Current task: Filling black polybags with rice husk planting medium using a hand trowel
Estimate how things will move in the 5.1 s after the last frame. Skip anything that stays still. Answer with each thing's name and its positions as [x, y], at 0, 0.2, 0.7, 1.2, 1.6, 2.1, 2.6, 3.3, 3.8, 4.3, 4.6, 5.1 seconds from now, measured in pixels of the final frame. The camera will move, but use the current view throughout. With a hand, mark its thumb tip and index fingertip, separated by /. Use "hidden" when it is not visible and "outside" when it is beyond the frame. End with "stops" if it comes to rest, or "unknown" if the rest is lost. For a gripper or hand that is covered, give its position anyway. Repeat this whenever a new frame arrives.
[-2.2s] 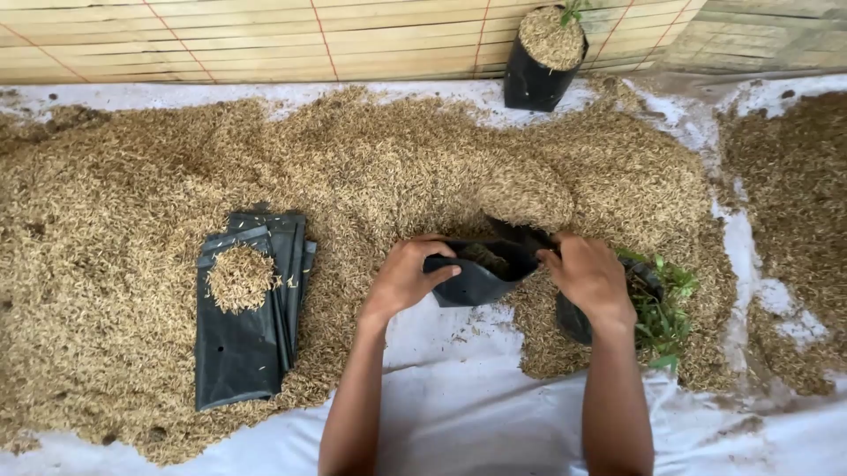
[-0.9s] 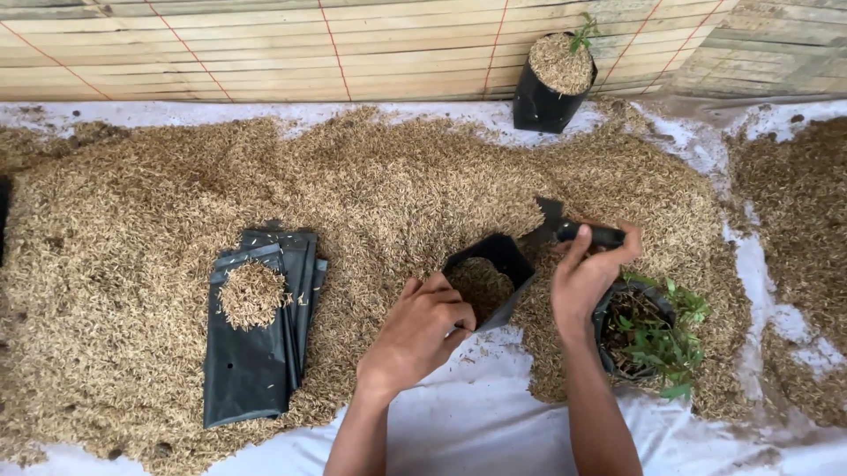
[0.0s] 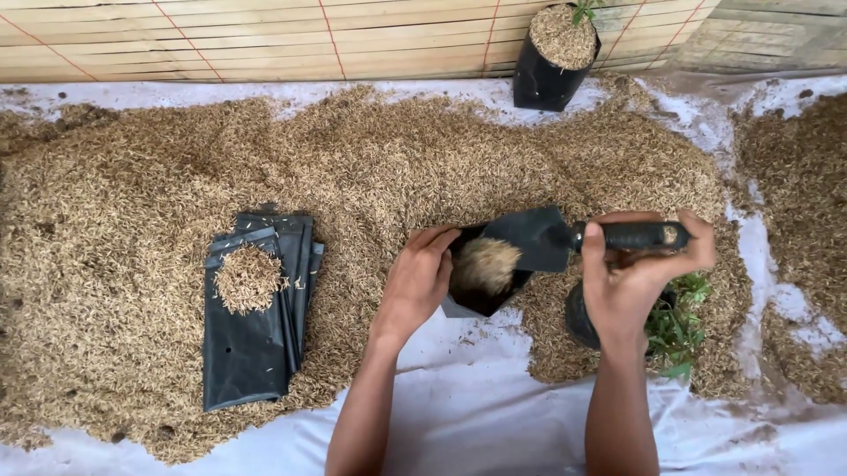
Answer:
black hand trowel: [577, 237] [544, 251] [533, 247] [531, 245] [514, 251] [537, 286] [533, 261] [533, 266] [583, 254] [582, 215] [582, 215] [557, 219]
left hand: [443, 257]/[455, 230] [441, 254]/[457, 231] [440, 258]/[460, 237] [441, 257]/[460, 233] [440, 259]/[460, 237] [470, 276]/[469, 266] [458, 325]/[463, 320] [456, 317]/[458, 311] [464, 312]/[462, 304] [456, 312]/[459, 307] [463, 314]/[461, 306] [461, 300]/[460, 292]
right hand: [595, 224]/[676, 223] [558, 236]/[622, 220] [542, 249]/[588, 245] [546, 258]/[573, 248] [525, 266]/[547, 252] [545, 286]/[566, 264] [550, 267]/[579, 251] [548, 269]/[581, 250] [633, 252]/[685, 259] [599, 217]/[627, 225] [603, 220]/[645, 223] [586, 219]/[626, 216]

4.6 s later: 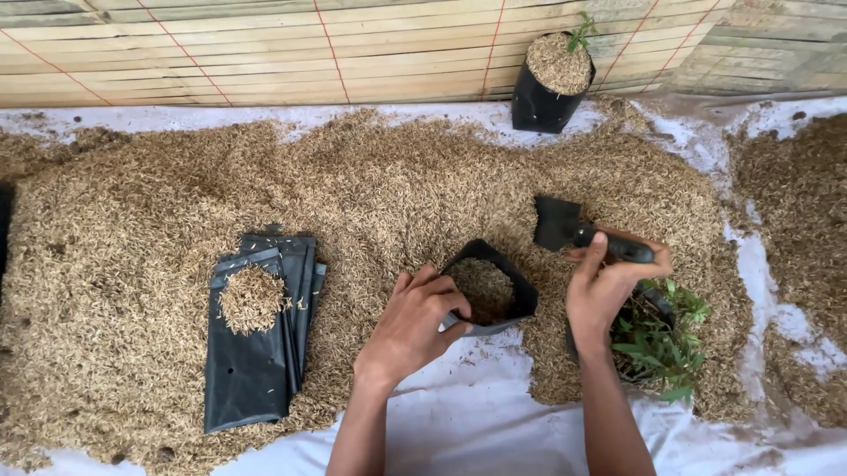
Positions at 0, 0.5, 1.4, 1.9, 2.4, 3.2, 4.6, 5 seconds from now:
black hand trowel: [580, 233] [555, 236] [541, 284] [525, 281] [541, 293] [517, 264] [574, 219] [551, 226]
left hand: [464, 331]/[462, 322] [461, 316]/[460, 308] [451, 286]/[447, 263] [452, 287]/[444, 268] [449, 285]/[443, 268] [448, 282]/[445, 268] [449, 285]/[441, 268] [436, 281]/[438, 261]
right hand: [601, 237]/[642, 240] [584, 237]/[623, 233] [558, 273]/[621, 274] [537, 291]/[589, 284] [550, 290]/[605, 281] [531, 273]/[570, 274] [611, 238]/[615, 247] [589, 231]/[595, 237]

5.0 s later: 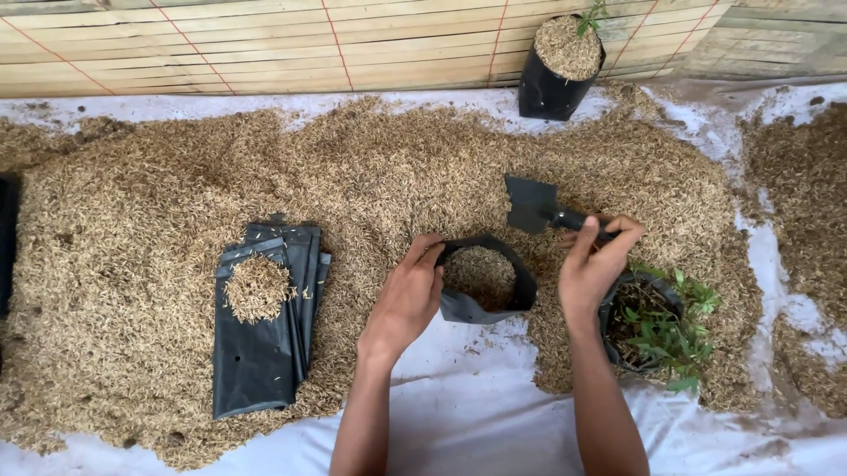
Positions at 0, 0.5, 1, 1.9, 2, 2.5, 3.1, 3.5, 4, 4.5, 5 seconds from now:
black hand trowel: [557, 216] [552, 214] [571, 234] [530, 260] [528, 276] [525, 284] [535, 258] [538, 281] [554, 250] [567, 219] [548, 221]
left hand: [440, 272]/[443, 251] [468, 301]/[465, 285] [456, 315]/[457, 307] [449, 315]/[455, 308] [448, 318]/[455, 310] [450, 318]/[455, 311] [449, 319]/[454, 312] [447, 318]/[452, 313] [455, 315]/[455, 312] [448, 319]/[451, 314] [447, 321]/[451, 317]
right hand: [597, 220]/[602, 227] [593, 219]/[604, 219] [623, 220]/[656, 225] [555, 263]/[603, 265] [551, 274]/[596, 271] [547, 282]/[590, 271] [556, 263]/[598, 263] [560, 275]/[606, 267] [591, 252]/[650, 266] [590, 222]/[613, 227] [577, 225]/[602, 226]

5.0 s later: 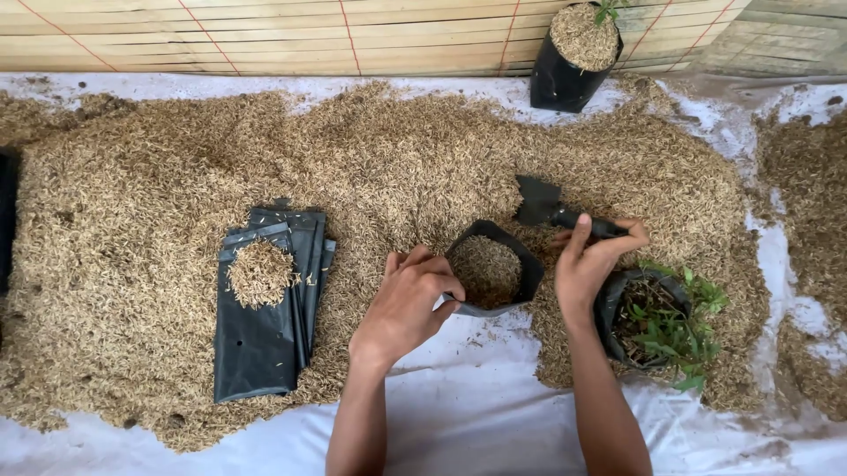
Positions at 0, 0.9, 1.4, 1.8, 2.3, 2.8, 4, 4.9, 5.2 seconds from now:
black hand trowel: [559, 214] [589, 222] [593, 257] [540, 276] [536, 263] [539, 284] [680, 120] [548, 125] [551, 129]
left hand: [453, 312]/[457, 308] [459, 307]/[457, 302] [458, 270]/[458, 257] [455, 261]/[454, 242] [457, 247]/[454, 228] [446, 222]/[443, 218] [507, 327]/[432, 244] [503, 312]/[434, 239] [501, 309]/[432, 237]
right hand: [588, 219]/[614, 221] [633, 213]/[689, 224] [634, 260]/[709, 280] [555, 281]/[603, 281] [561, 278]/[610, 293] [562, 277]/[601, 280] [726, 103]/[756, 109] [579, 145]/[567, 136] [569, 146]/[565, 133]

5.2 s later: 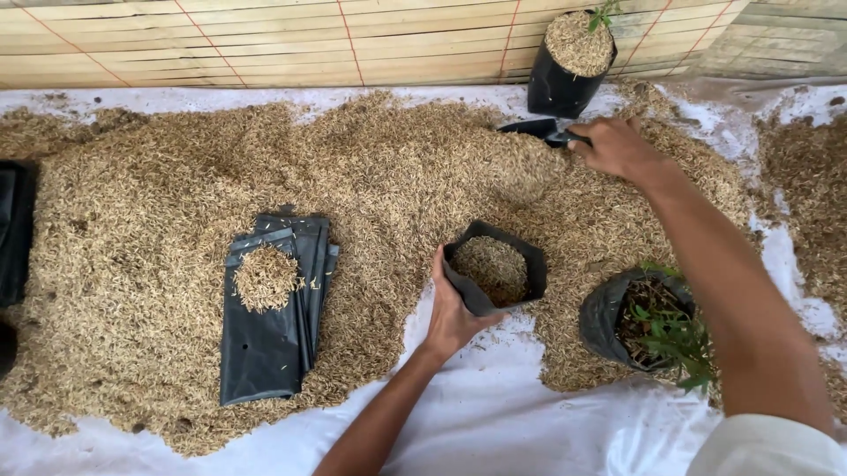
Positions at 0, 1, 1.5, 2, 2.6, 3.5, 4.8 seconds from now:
black hand trowel: [553, 134] [482, 134] [545, 118] [545, 102] [442, 120] [509, 72] [561, 108]
right hand: [571, 150]/[566, 138] [480, 137]/[483, 142] [555, 115]/[552, 117] [569, 108]/[566, 105] [465, 134]/[463, 132] [544, 85]/[530, 69] [576, 112]/[583, 107]

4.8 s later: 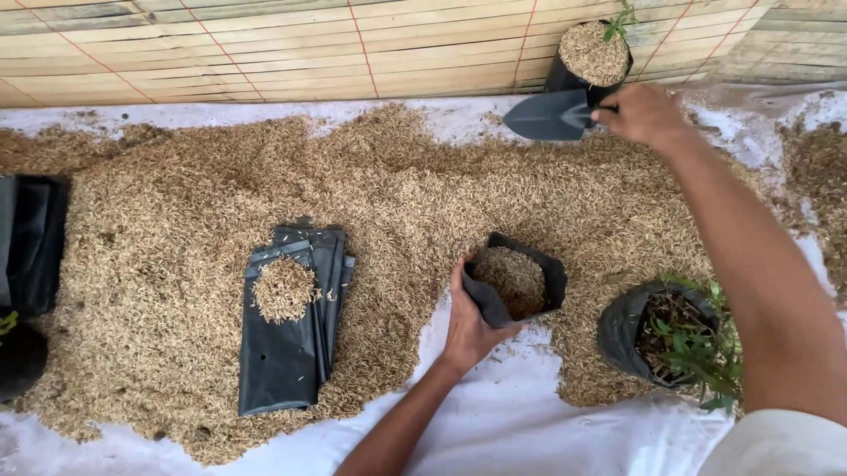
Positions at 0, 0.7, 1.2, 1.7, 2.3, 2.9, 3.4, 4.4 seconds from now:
black hand trowel: [577, 115] [569, 133] [595, 99] [465, 116] [392, 110] [390, 115] [399, 126] [586, 259]
open black polybag: [512, 280] [512, 279] [511, 278] [517, 279] [516, 279] [494, 285] [516, 277] [512, 290]
left hand: [528, 325]/[461, 256] [526, 322]/[461, 253] [528, 325]/[462, 255] [529, 325]/[463, 255] [529, 324]/[466, 255] [528, 320]/[464, 254] [526, 320]/[463, 251] [491, 251]/[485, 234]
right hand: [592, 118]/[599, 113] [585, 141]/[585, 135] [620, 111]/[614, 94] [492, 131]/[488, 128] [419, 112]/[405, 86] [421, 129]/[414, 120] [415, 136]/[418, 140] [602, 265]/[617, 262]

